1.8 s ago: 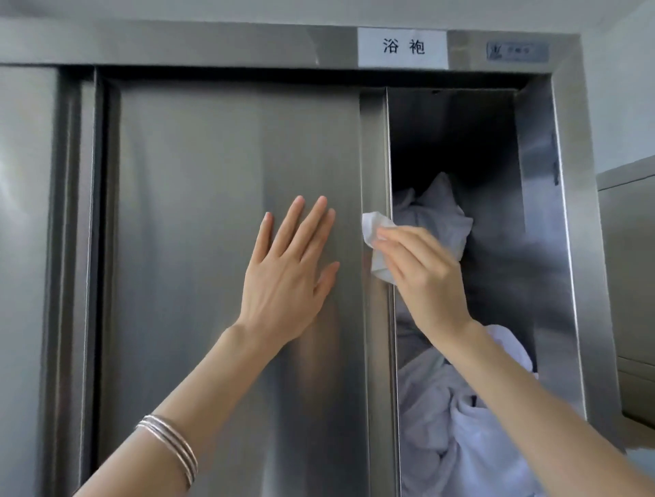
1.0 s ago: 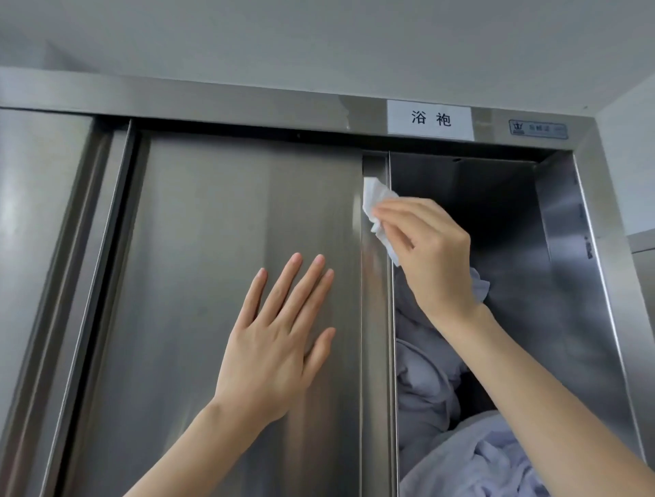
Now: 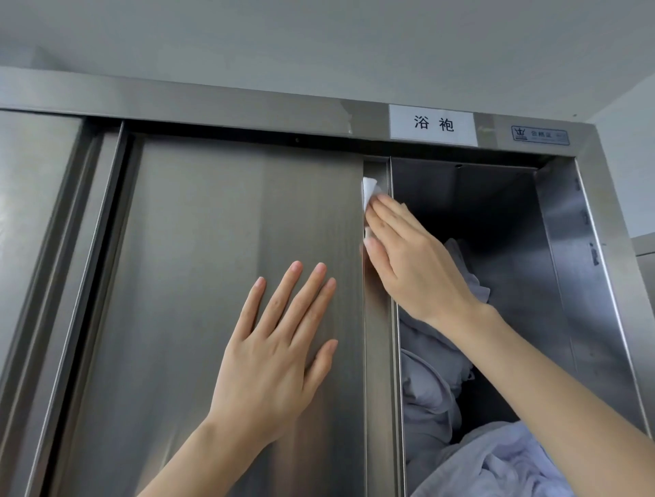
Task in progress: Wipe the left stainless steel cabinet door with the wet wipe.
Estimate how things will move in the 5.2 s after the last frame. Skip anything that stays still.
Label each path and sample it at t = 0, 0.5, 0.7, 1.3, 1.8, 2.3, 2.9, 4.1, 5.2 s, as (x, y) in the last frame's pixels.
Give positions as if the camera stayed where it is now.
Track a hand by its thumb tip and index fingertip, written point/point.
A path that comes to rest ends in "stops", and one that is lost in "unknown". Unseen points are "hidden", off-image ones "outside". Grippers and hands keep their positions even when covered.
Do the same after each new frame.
white wet wipe: (370, 200) (369, 194) (369, 174) (372, 304) outside outside outside outside outside
stainless steel sliding cabinet door: (233, 398) (233, 398) (233, 398) (233, 398) (233, 398) (233, 398) (233, 398) (233, 398) (308, 481)
left hand: (328, 338)/(323, 283) (326, 336)/(320, 282) (325, 336)/(320, 281) (318, 408)/(314, 342) outside/(320, 470) outside outside outside outside
right hand: (368, 235)/(368, 203) (346, 234)/(370, 196) (345, 208)/(371, 175) (353, 354)/(373, 309) outside outside outside outside outside

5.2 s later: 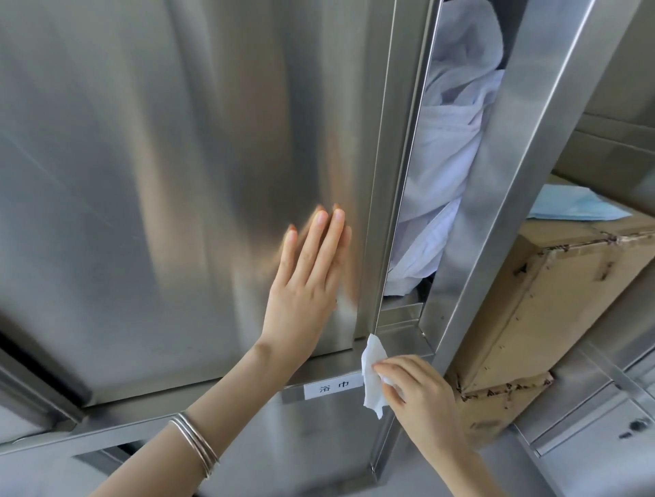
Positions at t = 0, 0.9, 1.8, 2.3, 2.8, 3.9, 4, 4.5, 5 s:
white wet wipe: (374, 375) (420, 356) (341, 445) outside outside outside outside outside outside
stainless steel sliding cabinet door: (210, 113) (235, 103) (254, 189) (254, 189) (254, 189) hidden hidden hidden hidden
left hand: (317, 279)/(338, 220) (390, 266)/(408, 209) outside/(257, 475) outside outside outside outside outside outside
right hand: (400, 384)/(384, 377) (438, 369)/(421, 346) (362, 436)/(339, 431) outside outside outside outside outside outside

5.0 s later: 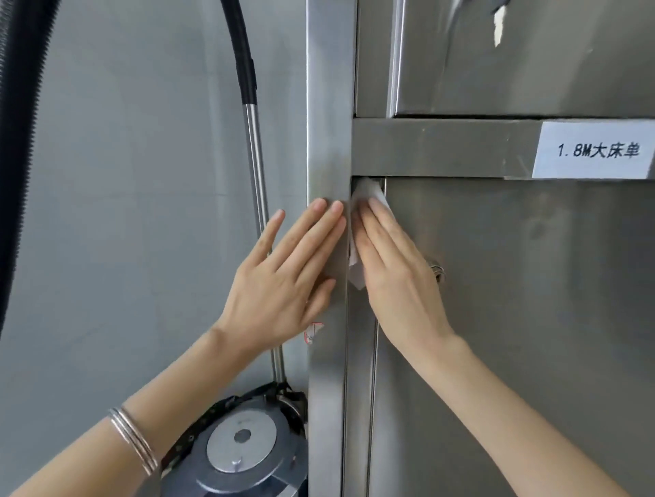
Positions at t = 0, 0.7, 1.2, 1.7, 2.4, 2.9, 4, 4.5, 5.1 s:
white wet wipe: (362, 220) (365, 229) (360, 264) (361, 333) (359, 423) (357, 452) (352, 471) outside outside
left hand: (324, 267)/(333, 211) (311, 271)/(325, 223) (319, 278)/(325, 222) (349, 302)/(335, 278) (346, 388)/(334, 369) (343, 449)/(334, 432) (339, 446)/(333, 431) outside/(335, 469) outside/(334, 482)
right hand: (378, 243)/(366, 212) (369, 269)/(365, 236) (367, 289)/(363, 264) (359, 378)/(358, 345) (367, 471)/(357, 440) (362, 483)/(354, 460) (355, 472)/(353, 465) outside outside

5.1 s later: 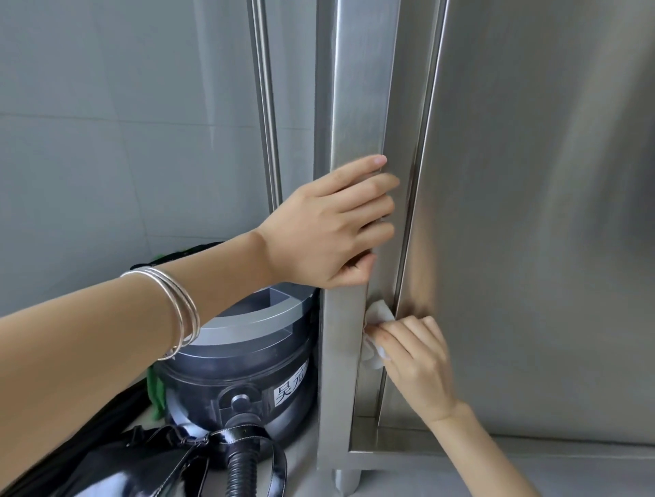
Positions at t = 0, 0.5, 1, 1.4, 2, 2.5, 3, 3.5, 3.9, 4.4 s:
white wet wipe: (377, 331) (373, 376) (372, 364) (364, 412) (396, 423) outside outside outside outside outside
left hand: (373, 236)/(362, 221) (371, 239)/(360, 222) (371, 238)/(361, 223) (363, 278)/(353, 266) (380, 299)/(370, 281) outside outside outside outside outside
right hand: (381, 320)/(374, 327) (377, 363)/(373, 364) (381, 372)/(369, 361) (364, 425)/(356, 417) (414, 427)/(400, 422) outside outside outside outside outside

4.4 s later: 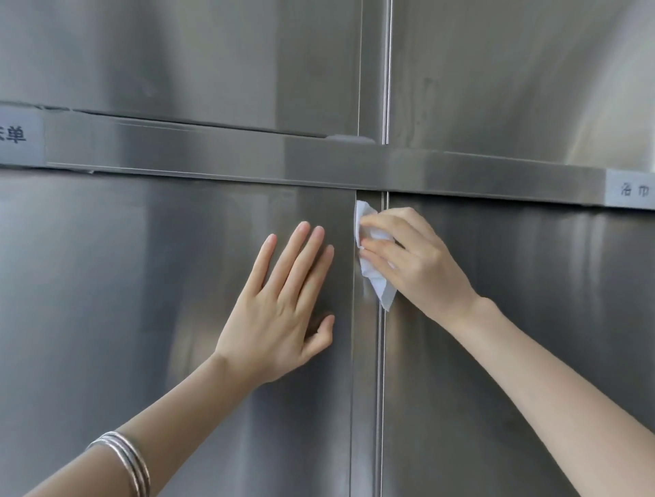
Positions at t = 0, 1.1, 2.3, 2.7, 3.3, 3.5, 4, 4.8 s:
white wet wipe: (374, 253) (368, 314) outside outside outside outside outside outside
left hand: (325, 304)/(319, 241) (325, 305)/(319, 242) outside/(334, 494) outside outside outside outside (619, 483)/(625, 436)
right hand: (371, 237)/(371, 239) (372, 311)/(364, 308) outside outside outside outside outside outside

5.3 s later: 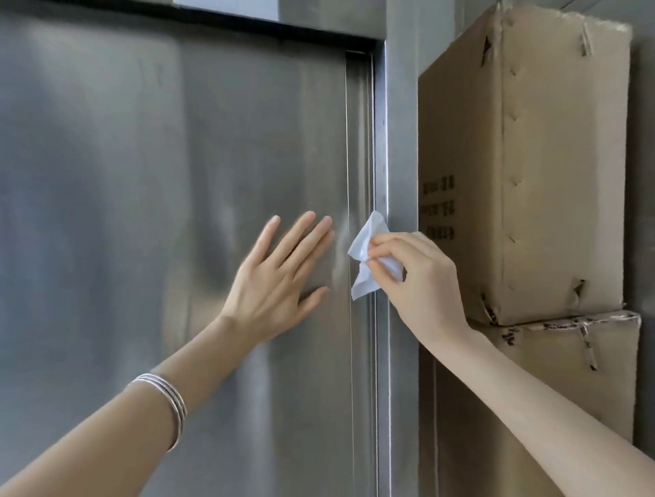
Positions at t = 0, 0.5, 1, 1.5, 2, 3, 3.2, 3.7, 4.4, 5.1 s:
white wet wipe: (370, 255) (355, 212) (359, 102) (350, 81) (347, 69) (351, 254) (356, 380) (360, 444) (363, 494) outside
left hand: (321, 280)/(323, 225) (293, 266)/(303, 220) (288, 146)/(312, 110) (284, 145)/(310, 108) (275, 143)/(295, 95) (266, 352)/(296, 301) (277, 414)/(303, 365) (294, 444)/(318, 395) (288, 455)/(324, 417) outside
right hand: (375, 261)/(374, 254) (363, 217)/(358, 221) (360, 147)/(351, 95) (338, 111)/(347, 67) (330, 87)/(350, 52) (326, 278)/(350, 238) (326, 418)/(344, 374) (336, 476)/(358, 432) outside/(360, 485) outside

